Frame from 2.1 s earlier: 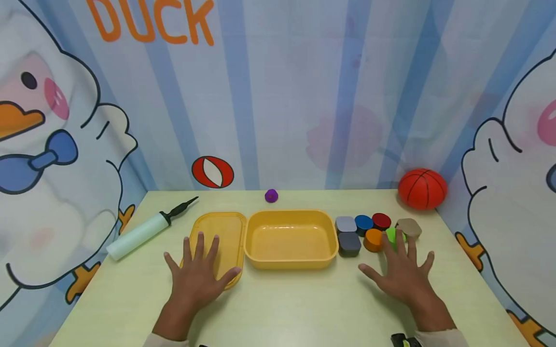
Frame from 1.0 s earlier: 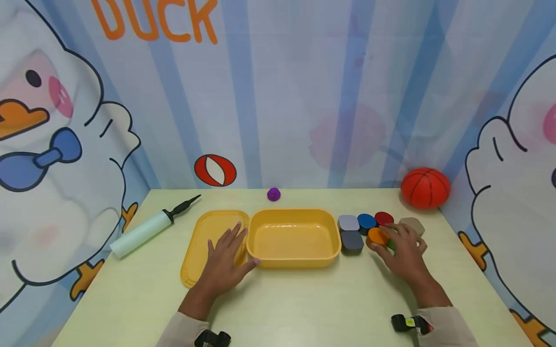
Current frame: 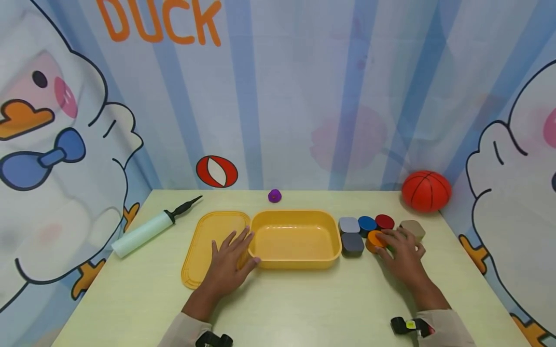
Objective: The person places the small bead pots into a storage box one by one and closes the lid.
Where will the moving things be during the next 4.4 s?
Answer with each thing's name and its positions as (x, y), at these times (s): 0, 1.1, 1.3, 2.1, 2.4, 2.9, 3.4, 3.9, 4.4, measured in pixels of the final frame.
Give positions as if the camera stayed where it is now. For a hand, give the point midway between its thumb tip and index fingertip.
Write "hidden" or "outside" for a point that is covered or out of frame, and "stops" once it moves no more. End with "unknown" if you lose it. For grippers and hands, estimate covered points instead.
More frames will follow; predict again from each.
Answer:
orange round bead pot: (375, 241) (376, 238) (376, 234) (359, 223) (345, 220) (319, 216) (295, 220) (282, 224) (272, 228)
right hand: (368, 236) (369, 234) (369, 231) (353, 222) (340, 218) (316, 212) (294, 216) (284, 219) (273, 222)

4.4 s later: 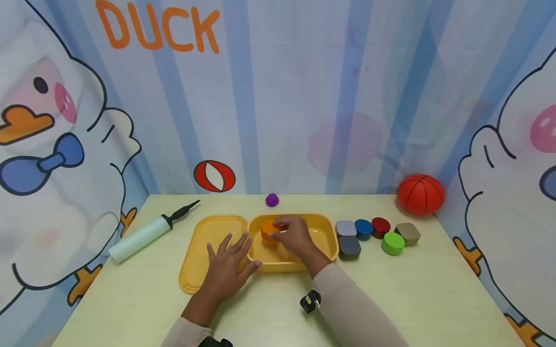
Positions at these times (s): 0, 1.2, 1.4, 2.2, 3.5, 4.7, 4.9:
right hand: (271, 225) (269, 230) (268, 230) (277, 226) (322, 221) (372, 230) (375, 233)

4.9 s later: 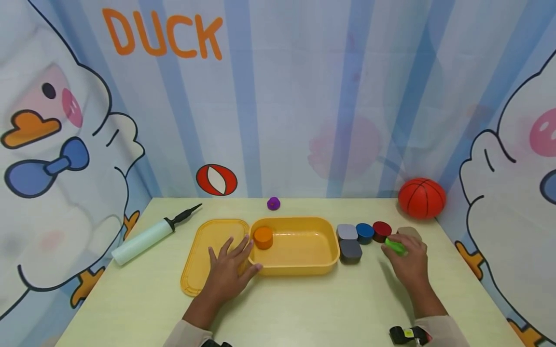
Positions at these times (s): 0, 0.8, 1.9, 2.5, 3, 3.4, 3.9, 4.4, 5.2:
green round bead pot: (395, 247) (394, 247) (392, 248) (391, 248) (388, 244) (384, 240) (374, 233) (352, 226) (317, 228)
right hand: (377, 236) (382, 239) (383, 240) (380, 241) (378, 238) (377, 234) (366, 229) (345, 222) (314, 222)

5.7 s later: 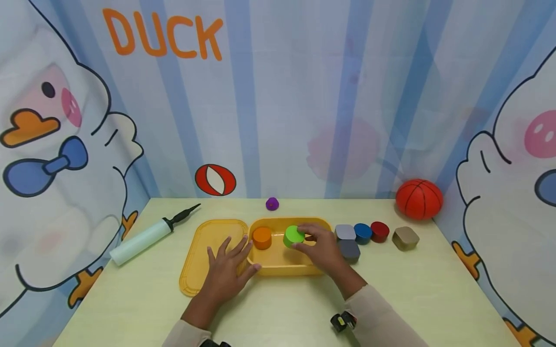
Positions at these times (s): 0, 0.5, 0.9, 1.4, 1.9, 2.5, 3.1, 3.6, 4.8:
green round bead pot: (294, 236) (282, 241) (274, 249) (270, 252) (263, 253) stops
right hand: (292, 230) (281, 235) (274, 241) (270, 247) (272, 247) (276, 241) (304, 226) (327, 221) (354, 220)

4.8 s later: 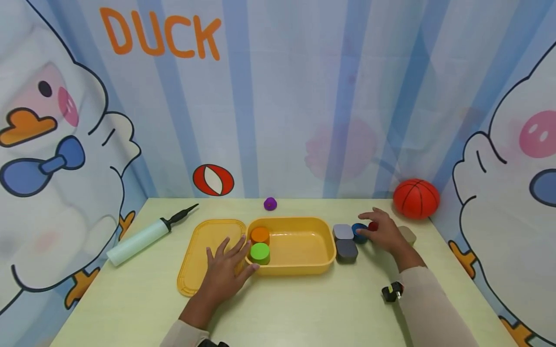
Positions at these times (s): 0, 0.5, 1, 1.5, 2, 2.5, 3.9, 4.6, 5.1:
blue round bead pot: (359, 232) (360, 231) (360, 232) (361, 226) (354, 218) (336, 220) (285, 235) (280, 236) (278, 236)
right hand: (351, 220) (352, 224) (352, 227) (355, 221) (347, 215) (332, 218) (283, 231) (280, 232) (284, 230)

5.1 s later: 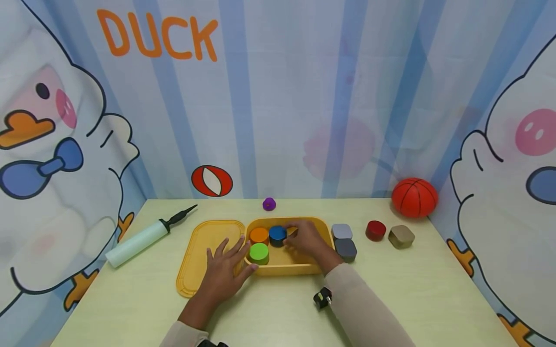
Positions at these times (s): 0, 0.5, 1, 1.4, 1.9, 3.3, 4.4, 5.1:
red round bead pot: (375, 230) (375, 230) (375, 230) (375, 230) (375, 230) (374, 229) (344, 223) (306, 235)
right hand: (283, 230) (299, 222) (323, 214) (344, 215) (360, 217) (365, 224) (337, 219) (302, 232)

